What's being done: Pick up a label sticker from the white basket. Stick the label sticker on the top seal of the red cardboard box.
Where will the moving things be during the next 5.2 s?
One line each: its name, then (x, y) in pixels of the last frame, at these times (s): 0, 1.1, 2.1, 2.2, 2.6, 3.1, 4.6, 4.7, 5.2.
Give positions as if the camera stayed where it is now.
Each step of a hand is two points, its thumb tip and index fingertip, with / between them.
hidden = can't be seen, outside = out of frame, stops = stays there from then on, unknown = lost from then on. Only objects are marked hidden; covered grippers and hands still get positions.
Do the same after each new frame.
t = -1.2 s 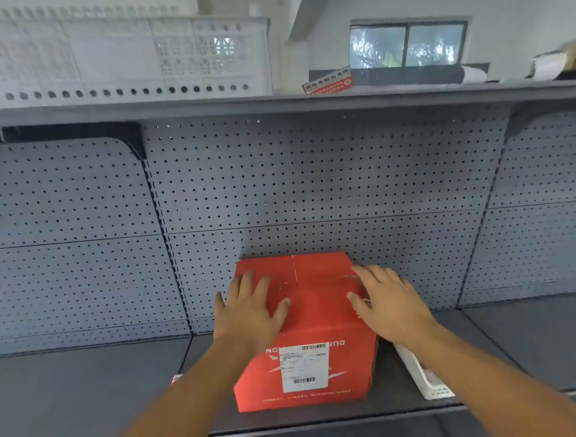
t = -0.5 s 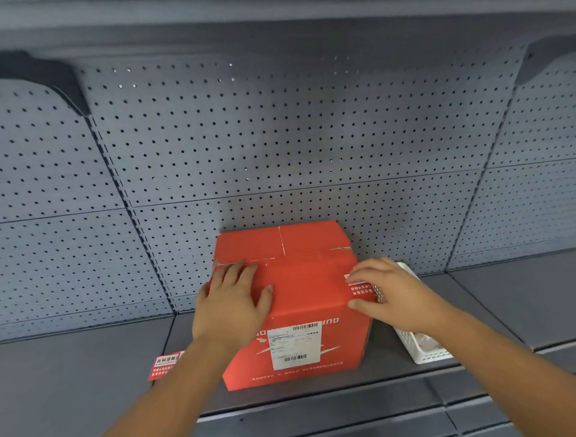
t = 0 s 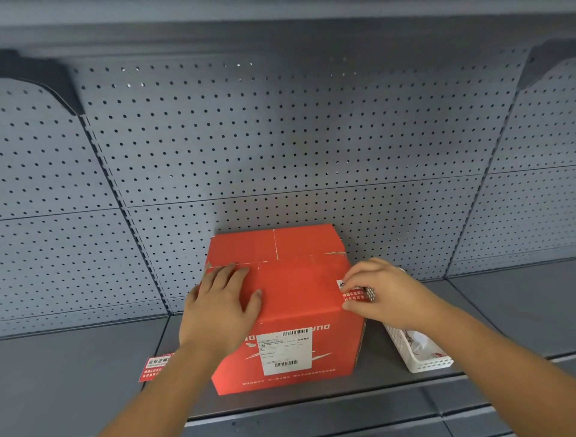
red and white label sticker: (355, 290) (355, 288) (416, 300) (409, 281) (357, 245) (331, 245) (280, 255) stops
left hand: (258, 289)/(246, 267) (257, 289)/(246, 267) (260, 288)/(247, 268) (260, 289)/(248, 270) (298, 263)/(304, 264) (315, 246)/(318, 255) (264, 253)/(257, 265) stops
right hand: (343, 306)/(341, 293) (370, 289)/(367, 298) (423, 293)/(414, 298) (421, 285)/(411, 287) (369, 254)/(361, 254) (334, 254)/(330, 252) (294, 246)/(302, 258) (294, 246)/(302, 258) (291, 250)/(302, 258)

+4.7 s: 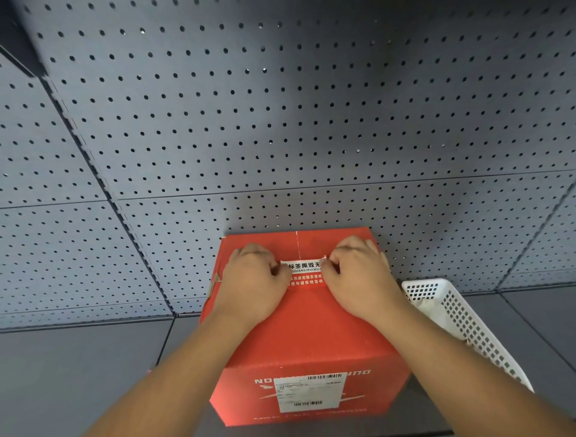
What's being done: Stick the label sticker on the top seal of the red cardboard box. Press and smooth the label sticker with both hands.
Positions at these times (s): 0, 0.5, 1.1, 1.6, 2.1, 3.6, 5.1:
left hand: (284, 268)/(275, 284) (283, 270)/(275, 284) (284, 275)/(309, 267) (273, 281)/(280, 289) (297, 306)/(309, 272) (300, 302)/(306, 265) (281, 308)/(279, 313)
right hand: (324, 259)/(333, 274) (319, 264)/(334, 276) (323, 273)/(311, 271) (336, 280)/(334, 287) (316, 294)/(304, 266) (310, 300)/(307, 261) (355, 297)/(359, 301)

